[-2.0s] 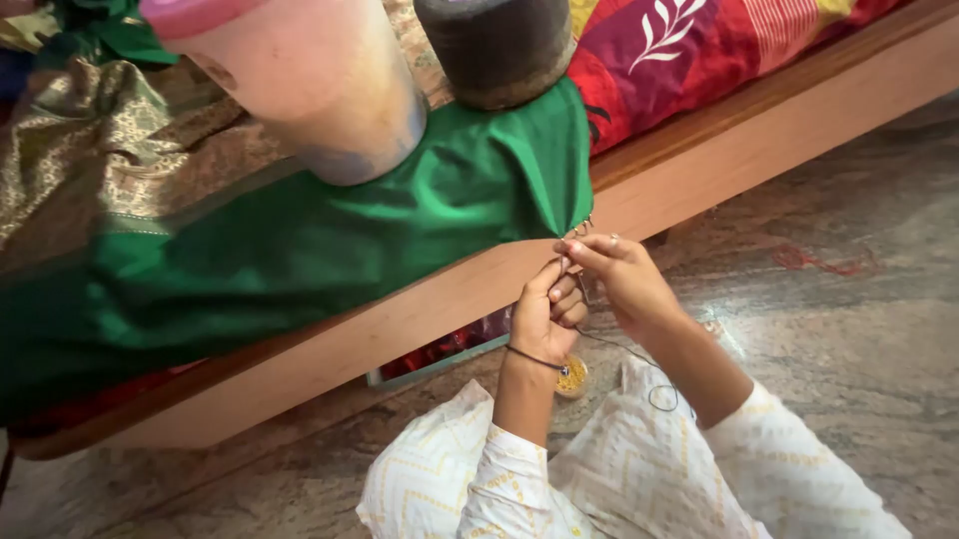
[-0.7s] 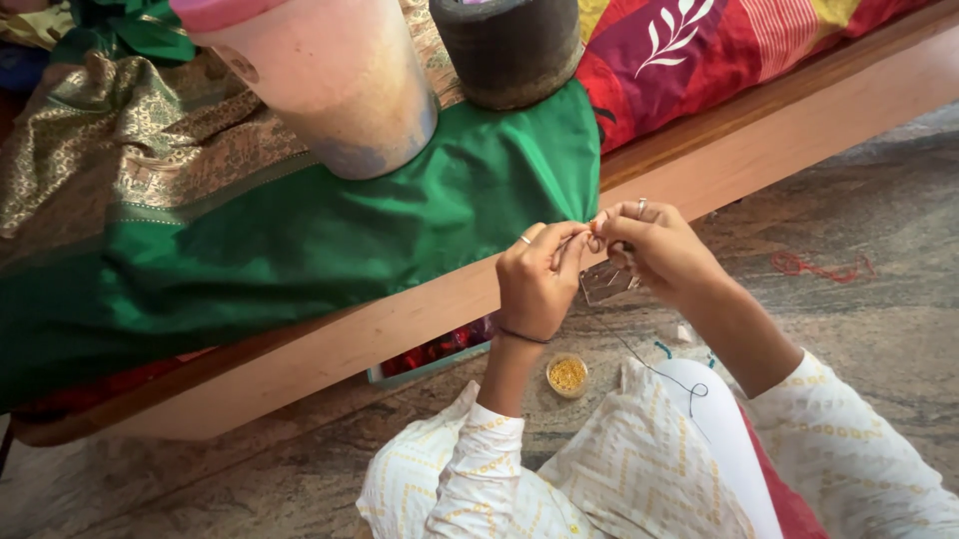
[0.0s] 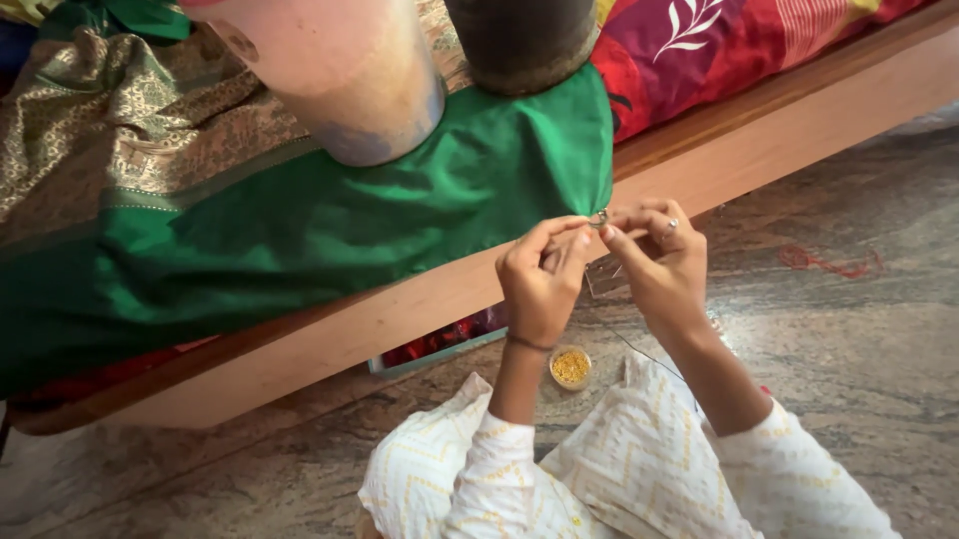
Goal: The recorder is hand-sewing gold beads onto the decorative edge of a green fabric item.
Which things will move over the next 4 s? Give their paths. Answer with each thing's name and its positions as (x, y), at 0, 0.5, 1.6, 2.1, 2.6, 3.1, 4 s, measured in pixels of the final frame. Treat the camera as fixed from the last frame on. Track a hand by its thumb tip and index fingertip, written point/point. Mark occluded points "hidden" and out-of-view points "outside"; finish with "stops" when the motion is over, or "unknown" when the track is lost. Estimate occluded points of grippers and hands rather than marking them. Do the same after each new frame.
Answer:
green sari with gold brocade: (322, 217) (323, 219) (327, 217) (322, 221) (333, 219) (327, 220) (344, 221)
left hand: (585, 231)/(579, 224) (562, 254)/(561, 260) (602, 231)/(603, 220) (588, 225)/(585, 228) (580, 229)/(580, 229) (568, 254)/(569, 260) (597, 233)/(598, 228)
right hand: (610, 230)/(611, 227) (615, 229)/(604, 234) (616, 223)/(615, 223) (622, 235)/(630, 233) (607, 243)/(612, 232) (610, 227)/(602, 231) outside

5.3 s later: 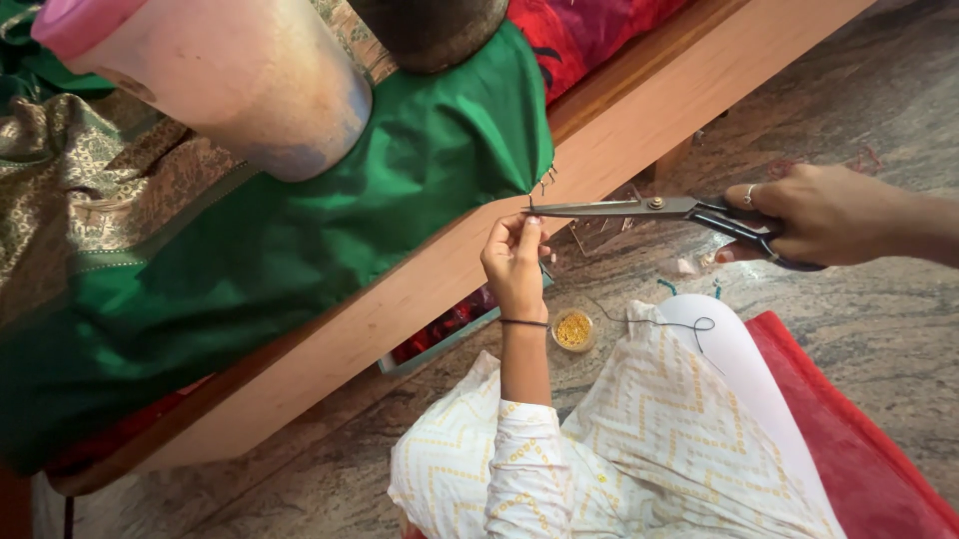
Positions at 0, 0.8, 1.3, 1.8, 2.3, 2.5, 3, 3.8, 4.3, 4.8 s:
black-handled scissors: (674, 208) (745, 521) (739, 506) stops
needle with dark green thread: (677, 325) (677, 325) (677, 325) (618, 353) (715, 335) (713, 343) (693, 348) (624, 369) (610, 352) (611, 350)
green sari with gold brocade: (273, 240) (290, 223) stops
left hand: (532, 219)/(536, 221) (555, 188)/(546, 184) (600, 183)/(599, 186) (438, 330)/(439, 331) (512, 369)/(500, 366) (550, 317)/(547, 315) (555, 311)/(545, 311) (571, 278)/(591, 268) (564, 281)/(580, 270) (566, 283)/(582, 273)
right hand: (721, 258)/(745, 231) outside/(794, 533) (724, 363)/(722, 324) (734, 343)/(718, 339) (872, 274)/(870, 276) (880, 295)/(881, 286) (779, 293)/(779, 293) (606, 289)/(603, 280) stops

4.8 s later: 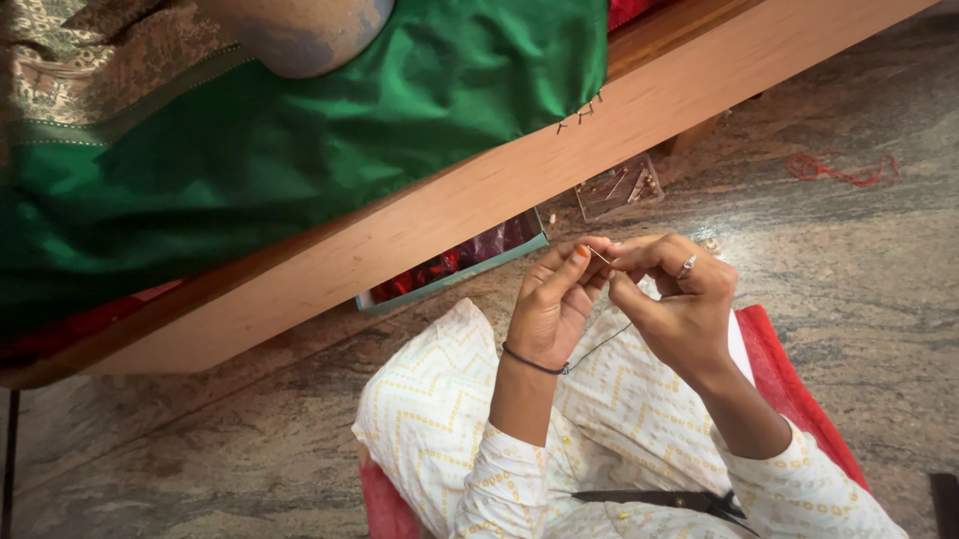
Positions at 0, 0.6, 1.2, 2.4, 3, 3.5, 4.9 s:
needle with dark green thread: (611, 335) (607, 338) (568, 196) (557, 174) (547, 158) (557, 178) (626, 234)
green sari with gold brocade: (274, 135) (274, 135) (274, 135) (266, 153) (267, 158) (263, 165) (288, 180)
left hand: (580, 255)/(598, 247) (592, 255)/(586, 248) (531, 178)/(530, 174) (546, 166)/(551, 177) (535, 165)/(544, 181) (514, 178)/(518, 195) (579, 228)/(586, 221)
right hand: (621, 274)/(621, 266) (604, 253)/(601, 240) (625, 169)/(625, 165) (568, 174)/(566, 169) (575, 178)/(577, 165) (594, 138)/(588, 133) (698, 290)/(696, 289)

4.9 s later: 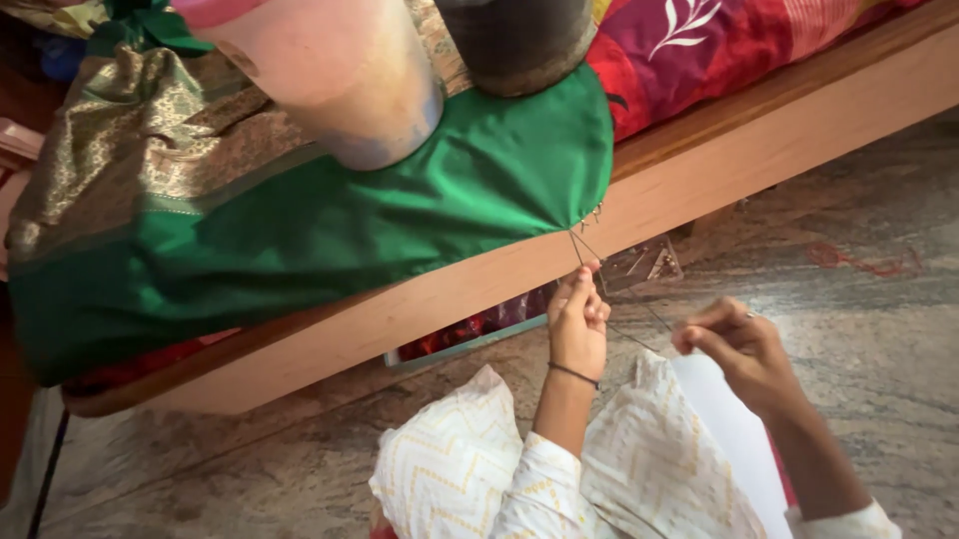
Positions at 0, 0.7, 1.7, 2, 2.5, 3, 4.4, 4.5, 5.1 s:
needle with dark green thread: (622, 281) hidden hidden (884, 386) (832, 362) (833, 357) (593, 281) (593, 248) (576, 224)
left hand: (582, 275)/(589, 269) (570, 237)/(576, 228) (570, 244)/(572, 240) (574, 269)/(574, 269) (581, 350)/(563, 337) (584, 339)/(569, 332) (561, 267)/(583, 261) (561, 232)/(564, 224) (560, 218)/(564, 225)

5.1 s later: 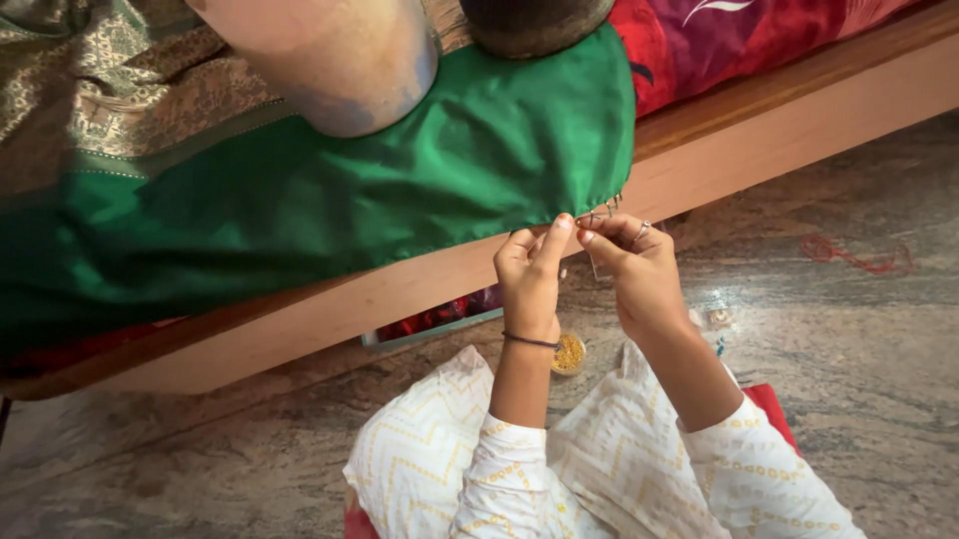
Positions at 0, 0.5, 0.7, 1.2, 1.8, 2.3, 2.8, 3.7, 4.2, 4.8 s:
needle with dark green thread: (578, 226) (578, 227) (575, 225) (556, 207) (562, 244) (610, 244) (784, 342) (607, 276) (588, 281) (577, 282)
green sari with gold brocade: (307, 189) (306, 187) (303, 186) (300, 188) (296, 191) (304, 193) (310, 199) (318, 216) stops
left hand: (563, 220)/(566, 227) (563, 219)/(567, 224) (560, 219)/(564, 225) (557, 214)/(571, 205) (557, 263)/(558, 247) (581, 257)/(588, 251) (574, 238)/(578, 232) (598, 339)/(591, 341) (589, 339)/(576, 338) (580, 341)/(570, 341)
right hand: (588, 235)/(586, 226) (587, 236)/(585, 226) (589, 229)/(594, 218) (562, 212)/(565, 191) (583, 261)/(586, 258) (859, 418)/(864, 427) outside (645, 312)/(640, 306) (612, 309)/(602, 304) (598, 314)/(587, 310)

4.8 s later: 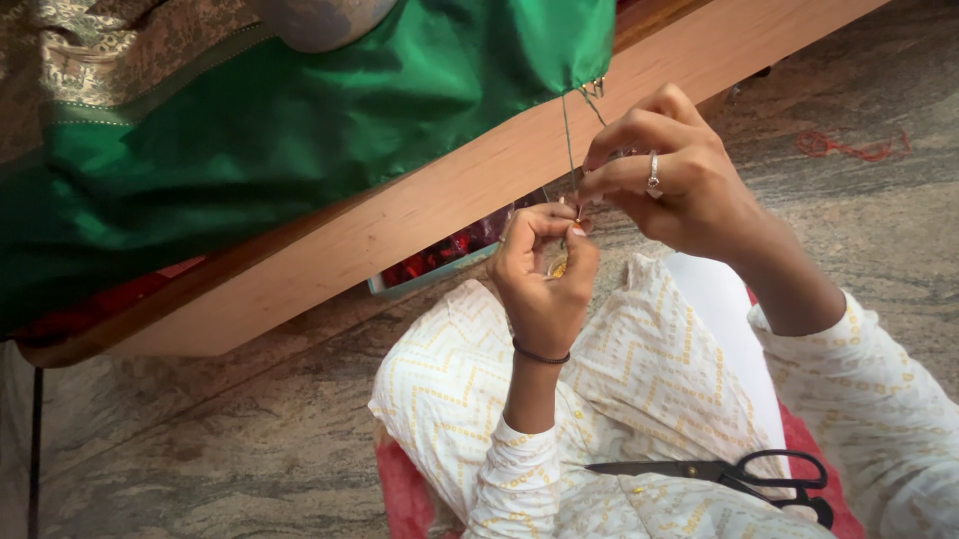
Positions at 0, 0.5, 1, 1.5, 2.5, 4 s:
needle with dark green thread: (572, 168) (597, 231) (690, 325) (586, 154) (574, 132) (561, 165)
green sari with gold brocade: (288, 117) (288, 117) (308, 135) (295, 131) (258, 134) (264, 139)
left hand: (580, 231)/(571, 231) (578, 217)/(581, 213) (591, 148)/(591, 141) (573, 164)/(583, 168) (558, 124)/(567, 143) (543, 177)/(540, 183)
right hand: (597, 199)/(585, 194) (626, 292)/(617, 286) (850, 503)/(838, 487) (639, 162)/(631, 144) (590, 151)/(590, 139) (592, 154)/(594, 155)

